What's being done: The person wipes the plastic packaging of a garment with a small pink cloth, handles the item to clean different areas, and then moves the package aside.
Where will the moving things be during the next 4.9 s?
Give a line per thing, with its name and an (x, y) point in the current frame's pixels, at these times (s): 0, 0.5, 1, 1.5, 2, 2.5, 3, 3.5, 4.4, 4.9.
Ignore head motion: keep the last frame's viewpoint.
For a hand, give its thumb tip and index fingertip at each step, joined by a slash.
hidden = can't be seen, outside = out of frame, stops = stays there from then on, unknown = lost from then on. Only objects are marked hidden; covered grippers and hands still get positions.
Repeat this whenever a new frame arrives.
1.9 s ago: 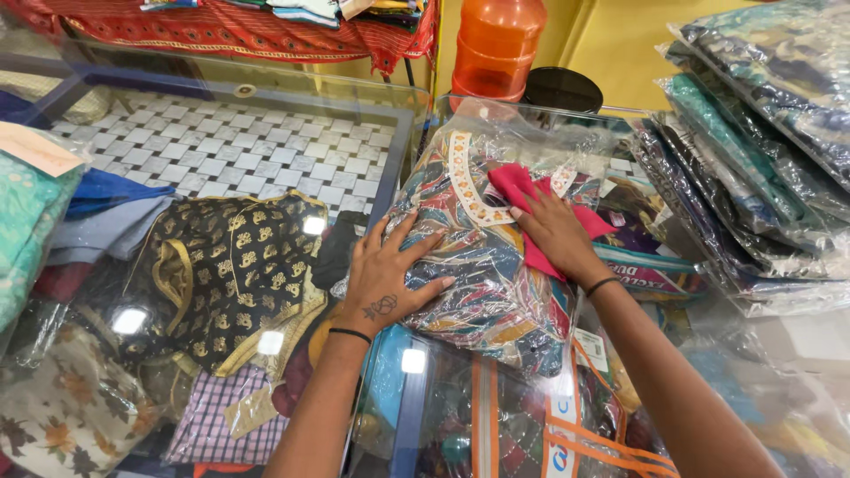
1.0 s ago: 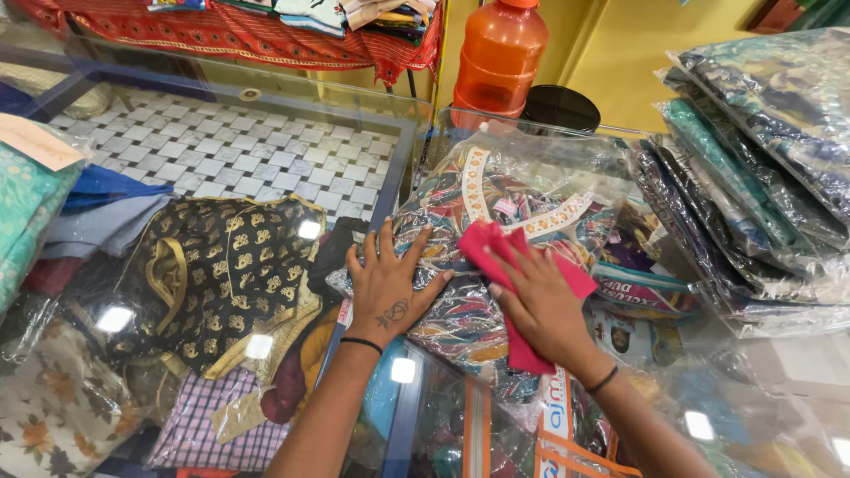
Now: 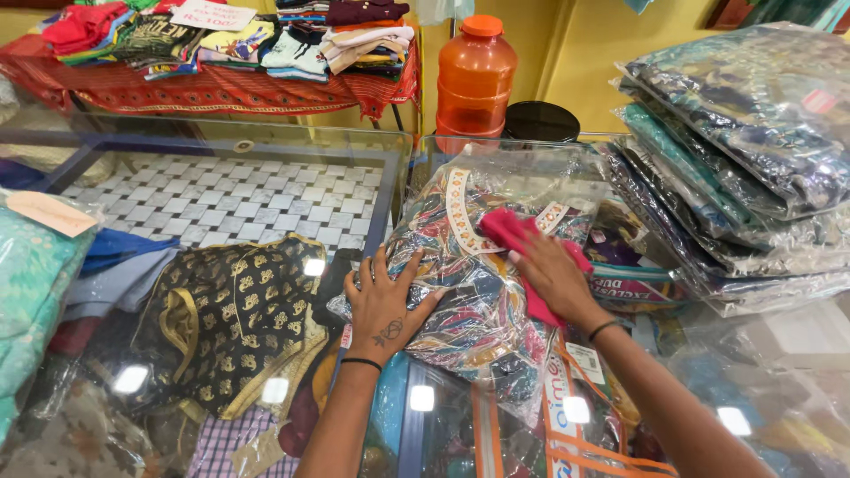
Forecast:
pink cloth: (534, 259) (507, 359) (537, 316) (589, 292) (590, 263) (545, 323) (496, 281) (489, 286) (470, 286) (496, 313)
multicolored leaf-print garment in clear plastic bag: (471, 272) (476, 302) (479, 301) (479, 302) (478, 281) (470, 325) (466, 316) (465, 314) stops
left hand: (440, 295)/(418, 251) (415, 313)/(400, 251) (487, 333)/(473, 281) (485, 352)/(469, 284) (518, 384)/(504, 313) (479, 358)/(456, 312) (477, 345)/(451, 290) (475, 343)/(435, 277) (470, 343)/(439, 266) (471, 344)/(438, 267)
right hand: (513, 259)/(510, 229) (489, 380)/(475, 329) (507, 322)/(514, 280) (552, 282)/(574, 249) (554, 259)/(566, 236) (515, 334)/(519, 284) (472, 294)/(459, 256) (463, 297)/(455, 257) (457, 297)/(449, 260) (476, 331)/(465, 284)

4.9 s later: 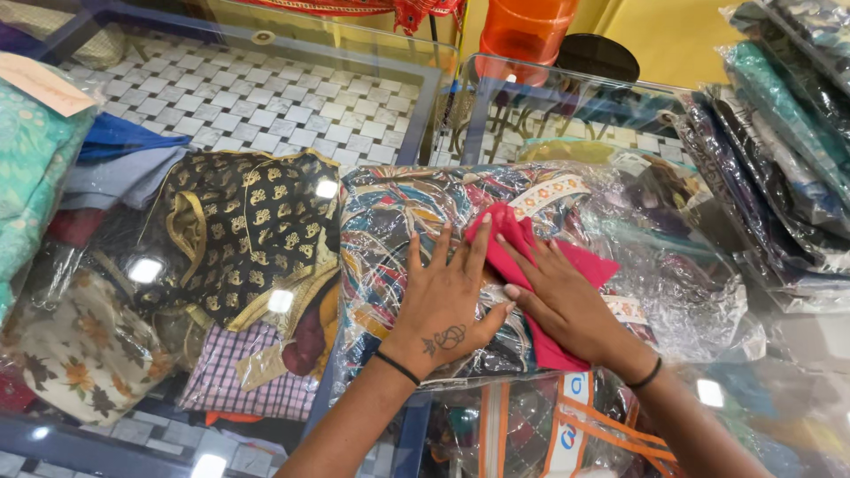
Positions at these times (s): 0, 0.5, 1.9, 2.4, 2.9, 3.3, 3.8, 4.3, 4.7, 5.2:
pink cloth: (538, 276) (568, 281) (556, 337) (548, 355) (543, 326) (603, 300) (600, 290) (597, 288) (569, 335) (594, 343)
multicolored leaf-print garment in clear plastic bag: (498, 268) (500, 266) (480, 275) (477, 281) (480, 278) (473, 277) (476, 275) (488, 265) (489, 252) (497, 246)
left hand: (505, 307)/(479, 216) (502, 304)/(480, 214) (482, 303)/(503, 275) (490, 281)/(486, 235) (478, 263)/(488, 219) (476, 266)/(489, 222) (476, 265)/(492, 221) (492, 292)/(497, 241) (489, 283)/(497, 233) (495, 272)/(500, 227)
right hand: (513, 293)/(505, 239) (534, 286)/(541, 236) (522, 362)/(523, 295) (517, 389)/(513, 322) (498, 346)/(514, 278) (547, 299)/(583, 248) (547, 306)/(565, 247) (549, 291)/(579, 240) (517, 354)/(538, 288) (548, 366)/(559, 299)

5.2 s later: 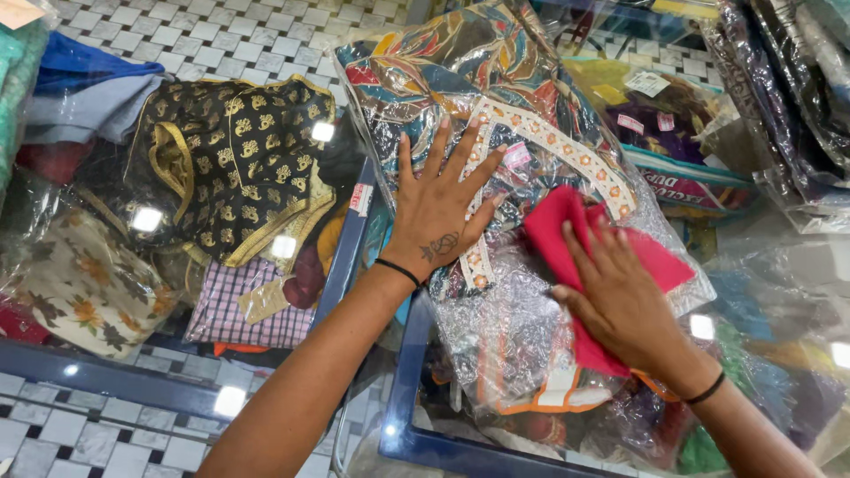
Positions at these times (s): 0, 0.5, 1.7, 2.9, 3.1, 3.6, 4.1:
pink cloth: (600, 268) (518, 304) (550, 300) (583, 293) (662, 277) (668, 272) (628, 294)
multicolored leaf-print garment in clear plastic bag: (498, 170) (499, 166) (505, 156) (506, 157) (504, 162) (510, 168) (513, 180)
left hand: (497, 199)/(502, 148) (497, 191)/(503, 141) (491, 351)/(496, 198) (487, 348)/(498, 196) (490, 352)/(501, 200) (507, 369)/(472, 300) (495, 372)/(470, 311)
right hand: (551, 294)/(564, 225) (479, 332)/(489, 258) (509, 316)/(529, 252) (540, 312)/(561, 248) (601, 272)/(636, 217) (607, 270)/(630, 214) (572, 301)/(584, 238)

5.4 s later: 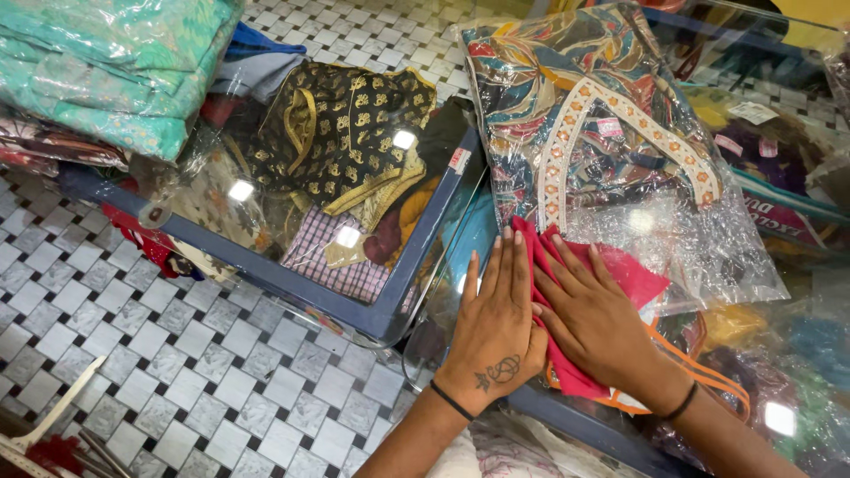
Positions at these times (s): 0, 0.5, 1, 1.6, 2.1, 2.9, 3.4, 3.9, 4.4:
pink cloth: (584, 295) (585, 298) (695, 282) (698, 258) outside outside stops
multicolored leaf-print garment in clear plastic bag: (598, 143) (600, 148) (592, 140) (589, 137) (596, 134) (595, 155) (577, 193) (579, 196) (579, 189)
left hand: (535, 317)/(515, 237) (542, 335)/(519, 245) (570, 334)/(521, 250) (565, 330)/(552, 257) (559, 339)/(543, 267) (510, 254)/(550, 235) (415, 234)/(412, 215) (460, 245)/(474, 195) (440, 274)/(459, 215)
right hand: (536, 307)/(531, 256) (541, 319)/(534, 272) (660, 290)/(678, 237) (655, 272)/(682, 225) outside (764, 269)/(756, 232) (751, 259)/(727, 252) (735, 269)/(705, 248) (754, 285)/(737, 236)

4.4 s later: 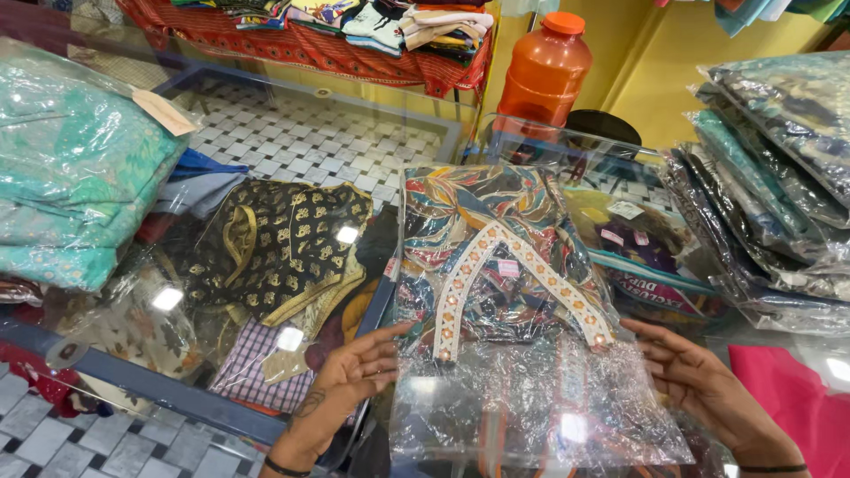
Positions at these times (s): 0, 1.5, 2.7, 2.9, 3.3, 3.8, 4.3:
multicolored leaf-print garment in clear plastic bag: (505, 295) (640, 159) (520, 264) (521, 297) (530, 290) (519, 281) (519, 280)
left hand: (389, 387)/(404, 327) (464, 363)/(442, 312) (564, 369)/(569, 347) (525, 362)/(524, 320) (457, 250)/(405, 211) (447, 219)/(445, 213) (441, 219)/(448, 209)
right hand: (658, 366)/(637, 323) outside (619, 134)/(611, 135) (599, 243)/(590, 246) (630, 225)/(616, 227) (587, 236)/(597, 220) (595, 234)/(588, 223)

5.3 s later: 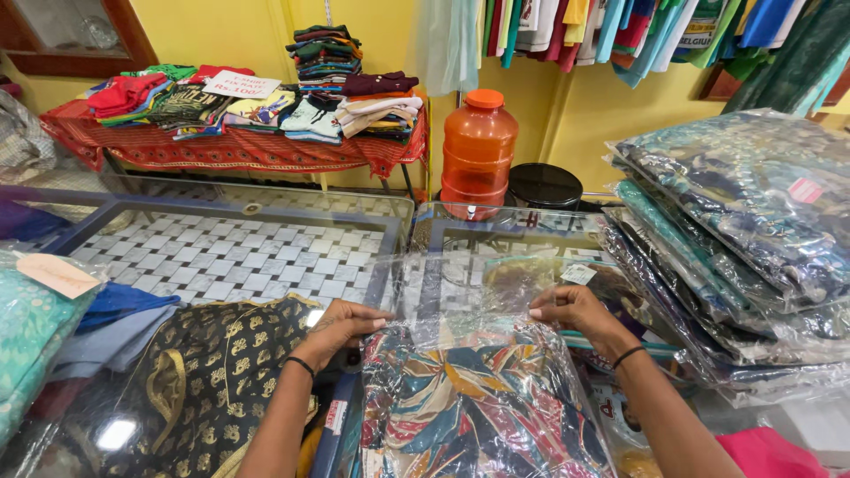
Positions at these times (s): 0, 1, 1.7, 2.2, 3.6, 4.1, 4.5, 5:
multicolored leaf-print garment in clear plastic bag: (475, 396) (500, 420) (507, 441) (516, 464) (514, 462) (507, 469) (519, 466) (509, 454)
left hand: (383, 324)/(392, 319) (453, 344)/(482, 306) (440, 377)/(443, 350) (472, 389)/(448, 341) outside/(566, 410) (503, 452)/(417, 382) (420, 377)/(402, 406) (413, 394)/(394, 375)
right hand: (535, 315)/(535, 310) (585, 337)/(573, 335) (557, 384)/(534, 355) (570, 425)/(548, 376) (591, 456)/(568, 420) (572, 443)/(593, 391) (610, 413)/(597, 389) (582, 408)/(594, 363)

